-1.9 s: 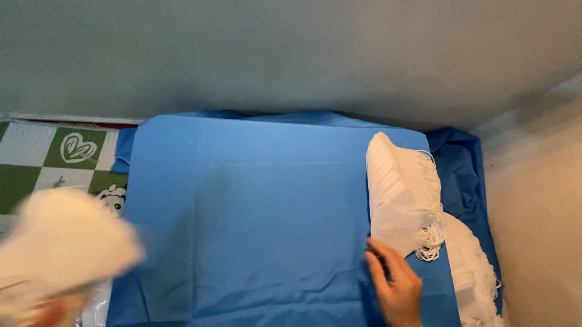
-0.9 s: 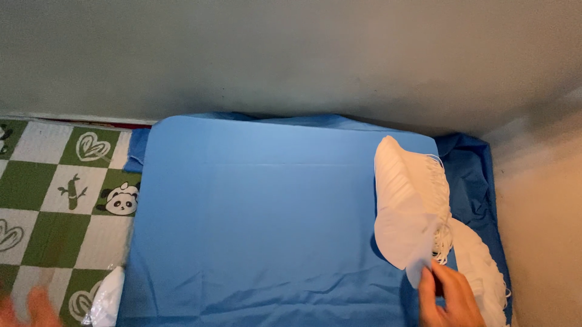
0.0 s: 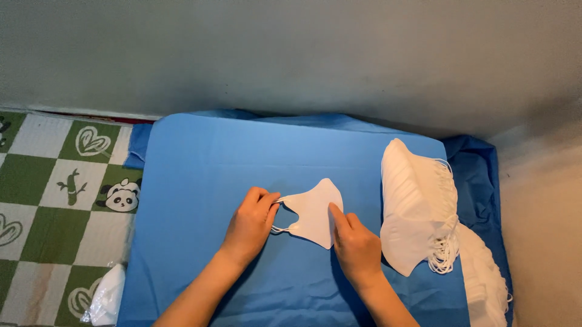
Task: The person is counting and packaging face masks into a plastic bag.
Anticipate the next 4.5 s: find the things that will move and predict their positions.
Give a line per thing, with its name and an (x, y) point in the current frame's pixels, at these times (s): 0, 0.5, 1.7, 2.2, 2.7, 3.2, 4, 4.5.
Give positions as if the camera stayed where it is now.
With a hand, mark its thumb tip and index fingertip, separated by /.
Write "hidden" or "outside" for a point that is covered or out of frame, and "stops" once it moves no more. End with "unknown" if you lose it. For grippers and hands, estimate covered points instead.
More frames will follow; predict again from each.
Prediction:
white face mask: (406, 243) (406, 243) (335, 258) (312, 221) (314, 217) (314, 218) (325, 215) (325, 215)
left hand: (276, 207)/(277, 196) (276, 207)/(277, 200) (295, 245)/(302, 233) (271, 214)/(274, 204) (273, 211)/(273, 201) (274, 211)/(272, 199) (275, 215)/(275, 203) (276, 212)/(271, 197)
right hand: (338, 224)/(335, 204) (351, 248)/(349, 224) (363, 268)/(358, 256) (335, 223)/(337, 203) (335, 214)/(332, 200) (334, 214)/(332, 202) (382, 244)/(418, 221) (386, 246)/(413, 217)

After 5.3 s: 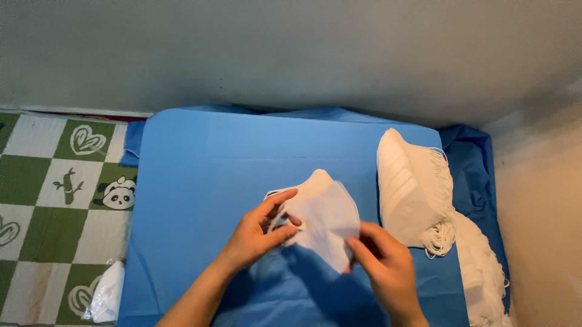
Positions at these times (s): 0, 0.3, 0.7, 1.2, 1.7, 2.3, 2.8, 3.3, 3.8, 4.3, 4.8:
white face mask: (327, 223) (309, 205) (309, 206) (311, 208) (311, 208) (311, 208) (311, 208) hidden hidden hidden hidden
white face mask: (406, 221) (406, 221) (406, 221) (406, 221) (406, 221) (404, 219) (420, 232) (318, 213) (307, 210) stops
left hand: (292, 232)/(294, 193) (271, 205)/(272, 190) (269, 206)/(270, 193) (270, 209)/(269, 193) (267, 205)/(267, 193) (267, 207)/(269, 195) (264, 207)/(265, 191) (275, 215)/(275, 191) (264, 212)/(270, 194) stops
right hand: (350, 245)/(347, 231) (330, 215)/(336, 191) (331, 216)/(335, 197) (349, 222)/(359, 200) (380, 231)/(422, 206) (378, 238)/(412, 208) (422, 252)/(429, 243) (335, 227)/(347, 195) (327, 221)/(333, 200) (357, 230)/(373, 208) (381, 238)/(409, 210)

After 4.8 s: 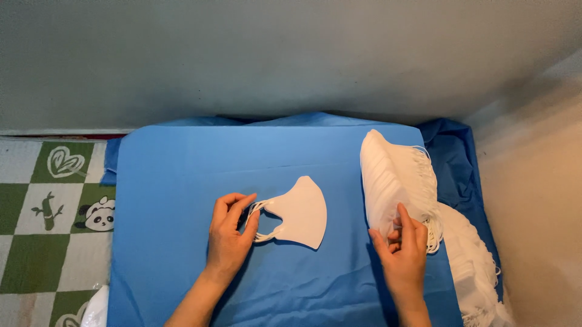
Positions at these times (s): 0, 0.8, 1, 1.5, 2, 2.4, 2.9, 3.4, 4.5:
white face mask: (389, 214) (307, 219) (298, 213) (297, 214) (297, 214) (297, 214) (297, 214) hidden hidden
white face mask: hidden (391, 222) (391, 222) (391, 222) (391, 222) (390, 219) (347, 245) (295, 215) (300, 217)
left hand: (257, 216)/(254, 196) (261, 224)/(259, 198) (255, 218)/(256, 199) (255, 222)/(258, 200) (258, 218)/(253, 195) (257, 219)/(253, 196) (272, 237)/(259, 193) (255, 222)/(255, 201) (258, 221)/(255, 199)
right hand: (372, 235)/(397, 206) (328, 238)/(337, 204) (320, 226)/(327, 197) (320, 223)/(318, 202) (367, 233)/(405, 205) (380, 238)/(398, 211) (370, 278)/(373, 244) (316, 227)/(324, 197) (368, 233)/(401, 206)

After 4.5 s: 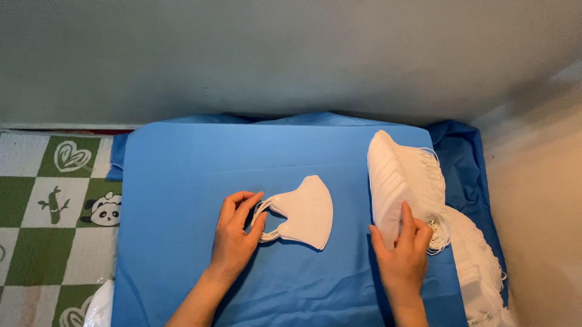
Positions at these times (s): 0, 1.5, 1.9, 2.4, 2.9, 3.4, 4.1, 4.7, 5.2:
white face mask: (397, 218) (303, 214) (302, 215) (303, 217) (303, 217) (303, 217) hidden hidden hidden
white face mask: hidden (396, 224) (396, 224) (396, 224) (394, 220) (397, 239) (305, 215) stops
left hand: (264, 217)/(261, 194) (261, 218)/(262, 200) (260, 220)/(264, 202) (264, 224)/(261, 199) (265, 222)/(262, 198) (269, 229)/(261, 197) (258, 215)/(258, 196) (261, 221)/(264, 199) (264, 221)/(259, 195)
right hand: (373, 231)/(407, 204) (323, 227)/(330, 200) (323, 226)/(324, 206) (338, 231)/(346, 207) (371, 234)/(408, 205) (399, 268)/(404, 254) (328, 224)/(334, 200) (324, 226)/(322, 206) (362, 233)/(381, 210)

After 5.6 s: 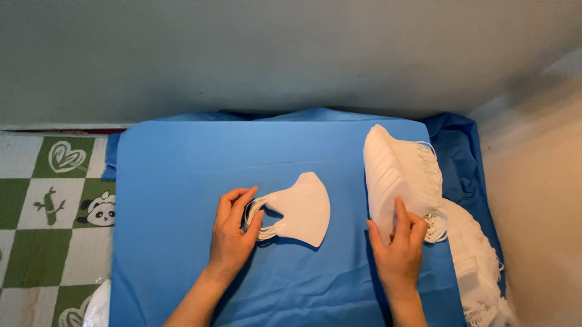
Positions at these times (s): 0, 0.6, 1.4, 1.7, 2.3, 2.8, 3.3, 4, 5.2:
white face mask: (394, 211) (379, 227) (299, 209) (298, 209) (299, 210) (299, 210) (299, 210) (299, 210) hidden
white face mask: hidden hidden (393, 214) (393, 214) (393, 214) (390, 212) (391, 214) (309, 218) (294, 207)
left hand: (261, 215)/(255, 188) (270, 228)/(264, 195) (255, 209)/(253, 188) (257, 213)/(259, 194) (260, 217)/(259, 194) (259, 216)/(259, 195) (258, 215)/(257, 194) (264, 226)/(263, 189) (257, 212)/(255, 190)
right hand: (371, 225)/(399, 199) (384, 256)/(385, 238) (320, 219)/(323, 198) (321, 218)/(322, 200) (362, 227)/(376, 204) (370, 229)/(399, 202) (395, 233)/(400, 221) (341, 232)/(337, 235) (322, 216)/(321, 200)

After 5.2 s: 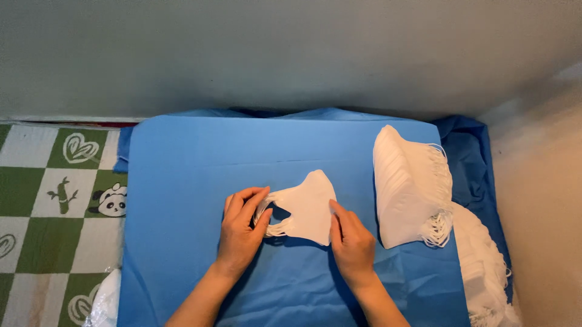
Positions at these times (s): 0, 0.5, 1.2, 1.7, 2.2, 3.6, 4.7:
white face mask: (404, 219) (404, 219) (401, 212) (385, 244) (314, 206) (310, 208) (310, 208)
white face mask: hidden hidden hidden (405, 212) (405, 212) (405, 212) (322, 220)
left hand: (270, 212)/(268, 190) (267, 211)/(271, 191) (270, 212)/(268, 190) (280, 227)/(272, 189) (267, 212)/(266, 191) (269, 214)/(267, 190) (275, 224)/(273, 196)
right hand: (333, 218)/(333, 202) (335, 217)/(334, 201) (378, 226)/(407, 200) (397, 275)/(398, 252) (337, 215)/(344, 189) (374, 223)/(416, 198) (344, 238)/(354, 205)

